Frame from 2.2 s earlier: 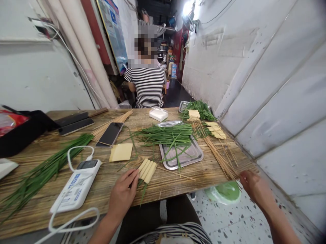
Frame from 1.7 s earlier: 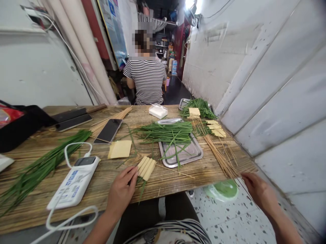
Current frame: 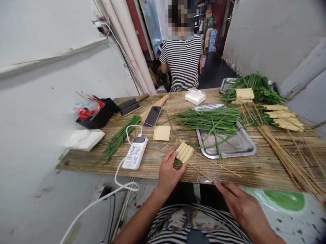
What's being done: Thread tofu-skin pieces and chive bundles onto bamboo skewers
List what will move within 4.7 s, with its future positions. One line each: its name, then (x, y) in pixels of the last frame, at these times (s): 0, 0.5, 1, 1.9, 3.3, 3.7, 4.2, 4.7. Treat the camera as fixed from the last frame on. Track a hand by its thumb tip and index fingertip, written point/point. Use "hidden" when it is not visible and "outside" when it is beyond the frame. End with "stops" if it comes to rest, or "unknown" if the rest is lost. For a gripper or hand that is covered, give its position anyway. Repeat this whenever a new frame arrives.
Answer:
bamboo skewer: (201, 173) (201, 174) (201, 173) (201, 174) (197, 169) (196, 167) (194, 165) (192, 164)
left hand: (183, 162)/(179, 152) (183, 164)/(182, 157) stops
right hand: (226, 195)/(213, 182) (225, 194)/(212, 183) (223, 193)/(211, 182) (225, 195)/(213, 183) (217, 185)/(207, 176) (215, 183)/(204, 175) (212, 181)/(201, 172) (210, 178)/(199, 170)

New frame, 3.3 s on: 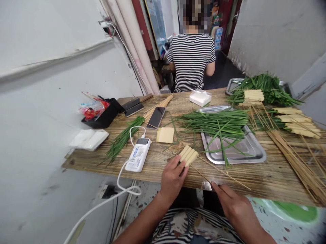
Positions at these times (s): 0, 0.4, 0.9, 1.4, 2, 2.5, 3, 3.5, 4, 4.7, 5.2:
row of tofu-skin chive rolls: (188, 156) (188, 155) (188, 155) (188, 155) (188, 154) (188, 154) (185, 154) (183, 156) (194, 146) (256, 95) (255, 93)
bamboo skewer: (201, 175) (200, 174) (198, 171) (196, 169) (194, 168) (191, 165) (197, 169) (192, 166) (205, 159) (261, 115) hidden
right hand: (223, 194)/(212, 184) (221, 192)/(208, 181) (217, 189)/(205, 178) (215, 186)/(203, 176) (213, 183)/(200, 174) (207, 178)/(195, 170) (215, 176)/(213, 171) (208, 185)/(205, 183) (234, 182)/(231, 186) (257, 108)/(261, 111) (175, 141)/(173, 140)

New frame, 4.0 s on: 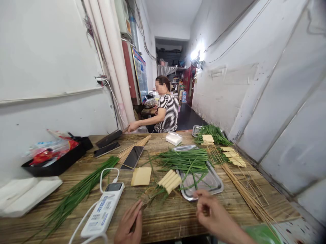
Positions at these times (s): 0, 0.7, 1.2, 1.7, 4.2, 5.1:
row of tofu-skin chive rolls: (170, 181) (208, 139) stops
bamboo skewer: (179, 193) (213, 151) hidden hidden hidden hidden
square tofu-skin sheet: (142, 176) (142, 176) (141, 175) (144, 172) (163, 201) (164, 200)
left hand: (140, 213)/(143, 203) (145, 212)/(150, 201) (145, 215)/(152, 203) outside (173, 233)/(165, 202) (168, 222)/(165, 198)
right hand: (202, 210)/(200, 215) (210, 147)/(213, 149) (152, 181)/(150, 179) (146, 177)/(147, 181) unknown

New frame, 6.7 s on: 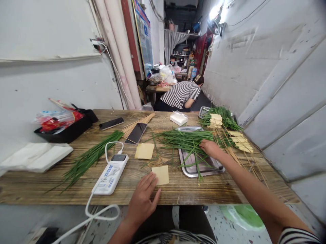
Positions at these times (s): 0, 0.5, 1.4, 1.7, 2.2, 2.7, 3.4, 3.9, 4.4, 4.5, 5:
left hand: (157, 189)/(160, 179) (157, 190)/(160, 179) (157, 190)/(160, 179) (157, 190)/(160, 179) (157, 190)/(160, 179) (157, 190)/(160, 180) (154, 194)/(158, 184) (148, 204)/(153, 194) stops
right hand: (201, 147)/(201, 150) (201, 147)/(202, 151) (202, 147)/(200, 150) (201, 147)/(201, 150) (203, 146)/(202, 149) (220, 154)/(217, 156) (225, 184)/(221, 185) (197, 146)/(196, 147) (207, 144)/(207, 145) (208, 148)/(207, 148) (206, 142)/(205, 144)

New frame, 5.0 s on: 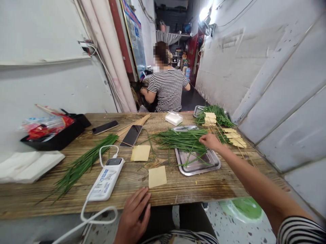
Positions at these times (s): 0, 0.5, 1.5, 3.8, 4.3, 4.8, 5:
small bundle of chives: hidden hidden (193, 144) (192, 128) (197, 148) (194, 150) (193, 139)
left hand: (147, 205)/(152, 194) (147, 205)/(152, 194) (147, 205)/(152, 193) (193, 129)/(194, 135) (212, 141)/(207, 146) (204, 138)/(202, 143) (198, 135)/(198, 140)
right hand: (201, 140)/(200, 142) (190, 161)/(190, 164) (198, 147)/(198, 146) (206, 146)/(203, 147) (212, 138)/(208, 124) (212, 137)/(211, 142) (209, 136)/(207, 140)

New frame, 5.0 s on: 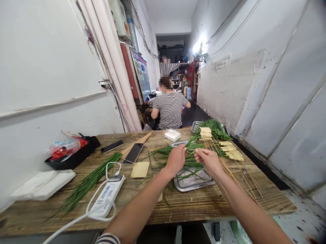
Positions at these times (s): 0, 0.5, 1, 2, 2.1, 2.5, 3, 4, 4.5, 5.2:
small bundle of chives: (182, 153) (177, 159) (181, 159) (171, 172) (171, 171) (165, 165) (167, 167) (166, 173) (166, 168) (158, 180)
left hand: (187, 149)/(187, 154) (183, 146)/(183, 150) (182, 154)/(183, 160) (170, 169)/(164, 179) (170, 168)/(166, 178) (166, 159)/(169, 167) (165, 157)/(168, 167) (170, 162)/(176, 163) (166, 165)/(168, 174) (165, 171)/(162, 180)
right hand: (194, 150)/(195, 153) (195, 145)/(196, 149) (191, 158)/(188, 154) (176, 168)/(178, 171) (175, 168)/(176, 170) (168, 158)/(171, 159) (168, 161)/(170, 163) (167, 163)/(170, 168) (169, 160)/(172, 160) (166, 170)/(169, 172)

